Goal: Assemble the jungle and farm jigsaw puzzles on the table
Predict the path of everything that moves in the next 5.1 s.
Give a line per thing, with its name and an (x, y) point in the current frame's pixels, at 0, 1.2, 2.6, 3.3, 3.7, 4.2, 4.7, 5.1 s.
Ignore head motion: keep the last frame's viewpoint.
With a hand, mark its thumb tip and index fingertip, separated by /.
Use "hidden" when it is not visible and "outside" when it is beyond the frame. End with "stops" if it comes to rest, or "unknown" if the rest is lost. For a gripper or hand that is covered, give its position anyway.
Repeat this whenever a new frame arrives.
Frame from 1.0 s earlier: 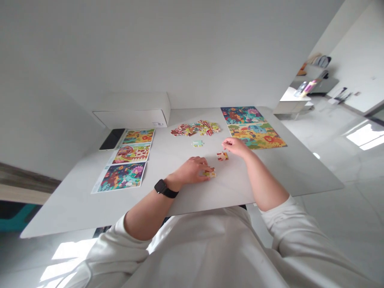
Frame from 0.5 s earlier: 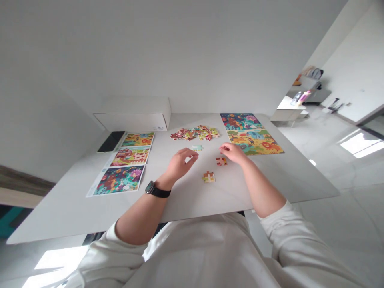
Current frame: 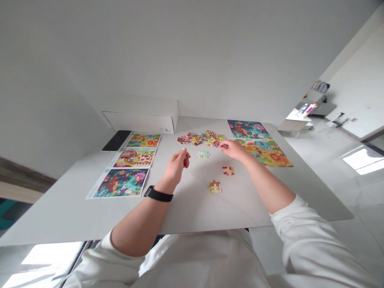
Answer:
sky puzzle piece with red roof and cloud: hidden (202, 136) (200, 130) (215, 157) (205, 159) (203, 157) (204, 159) (204, 160)
left hand: (187, 147)/(189, 159) (187, 150)/(189, 158) (186, 150)/(188, 158) (200, 155)/(196, 162) (206, 161)/(198, 162) (201, 157)/(197, 158) (200, 165)/(201, 155) (202, 166)/(202, 158)
right hand: (221, 149)/(219, 149) (215, 146)/(213, 144) (202, 130)/(199, 130) (212, 152)/(214, 152) (206, 156)/(207, 157) (207, 159)/(208, 164) stops

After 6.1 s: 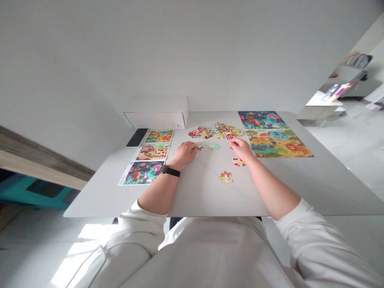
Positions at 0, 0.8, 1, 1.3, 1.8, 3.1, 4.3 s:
pale green puzzle piece with white cloud: (214, 147) (214, 146) (222, 148) (221, 148) (218, 147) (214, 148) (214, 148)
plain pale green puzzle piece: hidden hidden hidden hidden hidden (211, 129) (207, 147)
left hand: (196, 150)/(199, 149) (194, 149)/(197, 147) (192, 148)/(195, 146) (191, 149)/(193, 146) (191, 145)/(193, 143) (186, 139)/(188, 154) (210, 152)/(204, 157)
right hand: (228, 143)/(228, 145) (220, 149)/(216, 146) (226, 149)/(222, 148) (225, 150)/(223, 149) (223, 148)/(221, 148) (213, 133)/(208, 131) (208, 146)/(209, 148)

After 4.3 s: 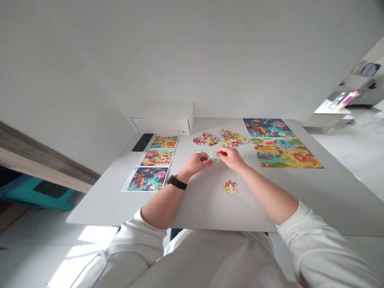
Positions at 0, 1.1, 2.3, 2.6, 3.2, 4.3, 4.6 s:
pale green puzzle piece with white cloud: (217, 159) (217, 159) (223, 155) stops
plain pale green puzzle piece: (212, 154) (219, 145) (218, 151) (216, 153) stops
left hand: (216, 161)/(209, 164) (187, 140)/(184, 148) (218, 156)/(219, 148) (212, 158)/(215, 152) (214, 159)/(216, 155) stops
right hand: (214, 154)/(214, 155) (225, 150)/(222, 144) (224, 154)/(220, 143) (226, 155)/(223, 151) (225, 157)/(223, 155) stops

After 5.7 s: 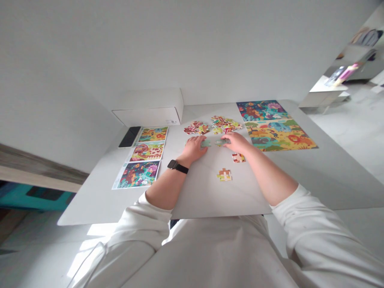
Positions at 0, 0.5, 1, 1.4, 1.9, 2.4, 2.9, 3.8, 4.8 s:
pale green puzzle piece with white cloud: (220, 143) (221, 143) (221, 143) (220, 139) (213, 141) (202, 146) (203, 146) (202, 147) hidden
plain pale green puzzle piece: (206, 143) (206, 144) (207, 144) (211, 144) (213, 147) (212, 146) (212, 146) (212, 146) (219, 143)
left hand: (205, 149)/(206, 140) (203, 148)/(205, 138) (202, 148)/(205, 138) (206, 149)/(209, 139) (211, 146)/(211, 138) (205, 149)/(207, 147) (205, 148)/(207, 147) (205, 149)/(206, 147) (213, 152)/(216, 146)
right hand: (224, 145)/(220, 140) (226, 146)/(221, 138) (227, 145)/(221, 139) (224, 139)/(221, 134) (217, 140)/(214, 136) (217, 148)/(214, 146) (218, 147)/(215, 145) (219, 147)/(215, 145) (224, 145)/(220, 143)

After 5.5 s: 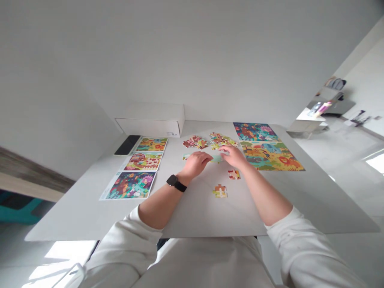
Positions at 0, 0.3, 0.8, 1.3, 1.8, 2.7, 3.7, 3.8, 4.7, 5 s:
pale green puzzle piece with red corner: hidden hidden hidden (204, 143) (204, 144) (209, 153) (207, 156) (208, 156) (199, 161) (199, 161)
left hand: (209, 159)/(212, 161) (211, 159)/(203, 168) (208, 158)/(199, 166) (209, 157)/(199, 164) (208, 157)/(200, 164) (204, 151)/(198, 149) (206, 162)/(207, 155) (205, 161)/(207, 155) (199, 163)/(203, 159) (199, 163)/(203, 160)
right hand: (221, 154)/(217, 151) (216, 149)/(213, 146) (202, 148)/(202, 140) (212, 141)/(212, 137) (203, 148)/(203, 141) (212, 157)/(205, 148) (212, 159)/(206, 151) (213, 159)/(207, 151) (214, 160)/(211, 158) (214, 160)/(211, 158)

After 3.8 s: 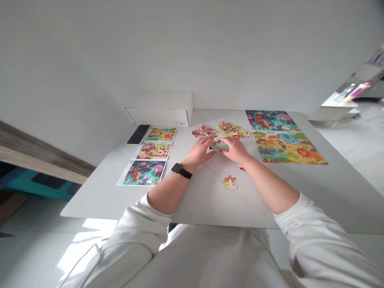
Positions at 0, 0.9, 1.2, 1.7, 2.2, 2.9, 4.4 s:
pale green puzzle piece with red corner: (217, 146) (208, 151) stops
left hand: (214, 151)/(216, 145) (207, 153)/(211, 149) (208, 153)/(211, 150) (198, 148)/(200, 140) (189, 149)/(195, 142) (200, 151)/(202, 144) (193, 150)/(195, 146)
right hand: (222, 150)/(216, 141) (223, 150)/(220, 148) (223, 150)/(220, 148) (223, 150)/(220, 149) (227, 149)/(221, 147) (229, 153)/(224, 145) (233, 151)/(228, 146)

